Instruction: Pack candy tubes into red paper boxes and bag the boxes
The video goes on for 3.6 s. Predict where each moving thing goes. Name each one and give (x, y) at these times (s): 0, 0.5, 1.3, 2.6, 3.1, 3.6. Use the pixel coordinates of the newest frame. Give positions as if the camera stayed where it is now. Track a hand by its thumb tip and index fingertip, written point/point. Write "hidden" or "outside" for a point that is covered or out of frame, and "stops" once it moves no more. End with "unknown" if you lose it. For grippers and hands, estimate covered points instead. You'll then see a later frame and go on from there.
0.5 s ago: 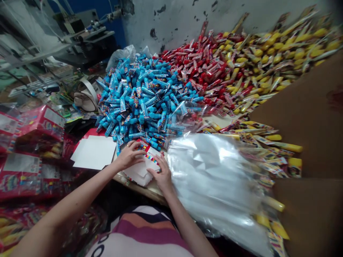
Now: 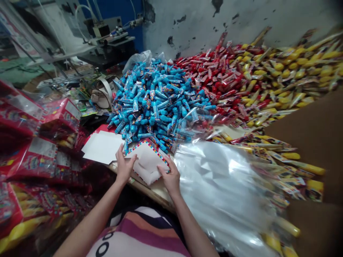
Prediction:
red paper box with white interior: (147, 163) (144, 161) (147, 161) (162, 163) (149, 187) (154, 181)
left hand: (136, 154)/(125, 144) (139, 162)/(132, 156) (141, 159)/(136, 152) (162, 198)/(172, 183) (148, 186)/(148, 183) (159, 190)/(159, 175)
right hand: (161, 165)/(163, 157) (150, 157)/(161, 144) (150, 154)/(165, 148) unknown

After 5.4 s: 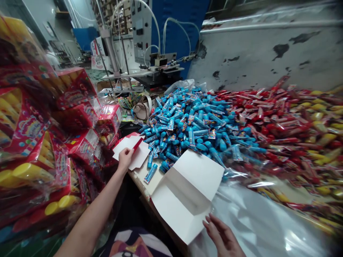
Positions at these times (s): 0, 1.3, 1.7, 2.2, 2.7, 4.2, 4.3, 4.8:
red and white cardboard insert: (136, 147) (186, 207) (184, 208) (183, 212) (179, 216) (171, 206) stops
blue candy tube: (150, 161) (150, 161) (150, 161) (150, 161) (150, 161) hidden (154, 168) (154, 183)
blue candy tube: (151, 173) (151, 173) (151, 173) (151, 173) (151, 173) hidden hidden (150, 196)
left hand: (135, 148)/(132, 154) (171, 194)/(169, 171) (173, 198)/(175, 178) (182, 197)/(175, 182) (181, 196)/(173, 185) (153, 169)/(155, 163) (153, 171)/(154, 163) (162, 188)/(158, 177)
right hand: (206, 221)/(207, 216) (190, 221)/(212, 212) (196, 216)/(199, 204) (196, 209)/(196, 197) (195, 208)/(189, 195) (159, 162)/(158, 163) (160, 162)/(159, 163) (163, 156)/(163, 155)

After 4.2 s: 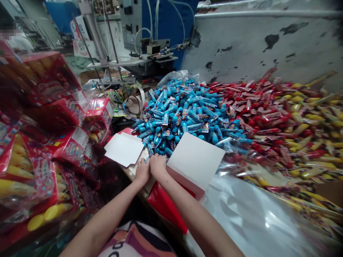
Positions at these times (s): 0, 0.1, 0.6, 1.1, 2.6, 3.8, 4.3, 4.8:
blue candy tube: hidden hidden hidden (179, 181) (164, 173) stops
blue candy tube: hidden (149, 164) (150, 180) (150, 179) (176, 187) (170, 177) stops
blue candy tube: hidden hidden (147, 194) (147, 194) (160, 205) (160, 195) (173, 194) (169, 184)
left hand: (149, 166)/(150, 160) (148, 167)/(149, 159) (158, 184)/(154, 173) (152, 184)/(154, 172) (173, 205)/(170, 180) (167, 194)/(159, 176) (156, 189)/(153, 173) (153, 190)/(154, 179)
right hand: (154, 159)/(153, 160) (155, 158)/(154, 159) (158, 153)/(158, 151) (184, 181)/(183, 178) (176, 199)/(178, 188) (173, 203)/(172, 193) (182, 193)/(182, 185) (168, 186)/(167, 180)

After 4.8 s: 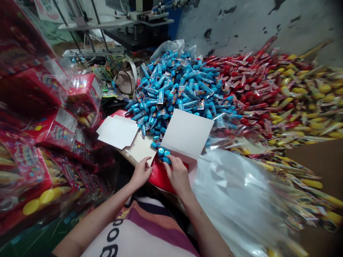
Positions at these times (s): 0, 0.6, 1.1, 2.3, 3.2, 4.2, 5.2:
blue candy tube: hidden hidden hidden (155, 146) (159, 181) (157, 177) (157, 177)
blue candy tube: hidden hidden hidden (146, 151) (150, 164) (151, 156) (171, 164)
left hand: (151, 167)/(151, 158) (153, 148)/(153, 142) (173, 114)/(174, 112) (156, 158)/(152, 142) (155, 158)/(151, 151) (151, 150)/(151, 145) (148, 152)/(148, 150)
right hand: (165, 162)/(164, 156) (161, 163)/(161, 154) (194, 171)/(190, 167) (158, 149)/(161, 138) (160, 183)/(164, 173) (160, 175)/(162, 164) (169, 167)/(170, 159)

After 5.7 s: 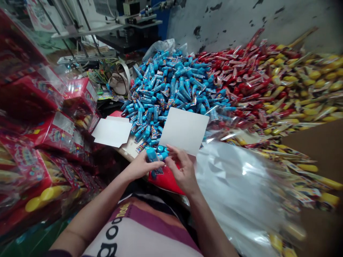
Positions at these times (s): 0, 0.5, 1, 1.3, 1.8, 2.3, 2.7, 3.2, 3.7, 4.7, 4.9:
blue candy tube: (152, 156) (172, 164) (163, 162) (161, 161) (159, 161) (158, 162) (157, 163) (158, 162) stops
blue candy tube: hidden (143, 150) (146, 161) (145, 160) (145, 161) (145, 160) (144, 154) (166, 164) (169, 167) (161, 164) (160, 166)
left hand: (163, 163)/(161, 162) (150, 154)/(149, 154) (151, 167)/(150, 164) (150, 167)/(149, 164) (150, 168)/(149, 164) (151, 168)/(149, 164) (147, 160)/(147, 158) (159, 159)/(161, 160) (154, 179)/(157, 175) (152, 182)/(152, 176) (152, 182)/(152, 176)
right hand: (166, 159)/(165, 148) (175, 161)/(176, 158) (163, 164)/(158, 157) (162, 163)/(156, 157) (159, 163)/(153, 157) (160, 164)/(155, 157) (163, 164)/(155, 156) (174, 157)/(172, 153) (170, 165)/(173, 161) (161, 168)/(159, 160) (159, 169)/(157, 161)

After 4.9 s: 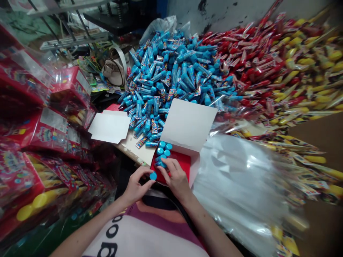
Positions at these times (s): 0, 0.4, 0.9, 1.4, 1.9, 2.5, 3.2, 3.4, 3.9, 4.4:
blue candy tube: (152, 144) (152, 144) (152, 146) (164, 154) (180, 172) (166, 162) (166, 159) stops
blue candy tube: (141, 142) (141, 142) (142, 139) (154, 162) (144, 157) (144, 162) (143, 160) (145, 160) (165, 176) (179, 173)
left hand: (154, 179)/(154, 173) (148, 163)/(149, 160) (152, 149)/(149, 143) (160, 164)/(156, 161) (147, 160)/(148, 156) (149, 164)/(150, 160) (147, 163)/(149, 159) (148, 163)/(151, 159) (169, 178)/(165, 156) (158, 164)/(161, 158)
right hand: (161, 166)/(159, 158) (158, 168)/(156, 160) (173, 167)/(170, 160) (163, 163)/(159, 155) (179, 172)/(177, 165) (165, 165)/(164, 159) (166, 162)/(162, 155) (165, 162)/(162, 154) (175, 167)/(173, 156) (182, 174)/(183, 168)

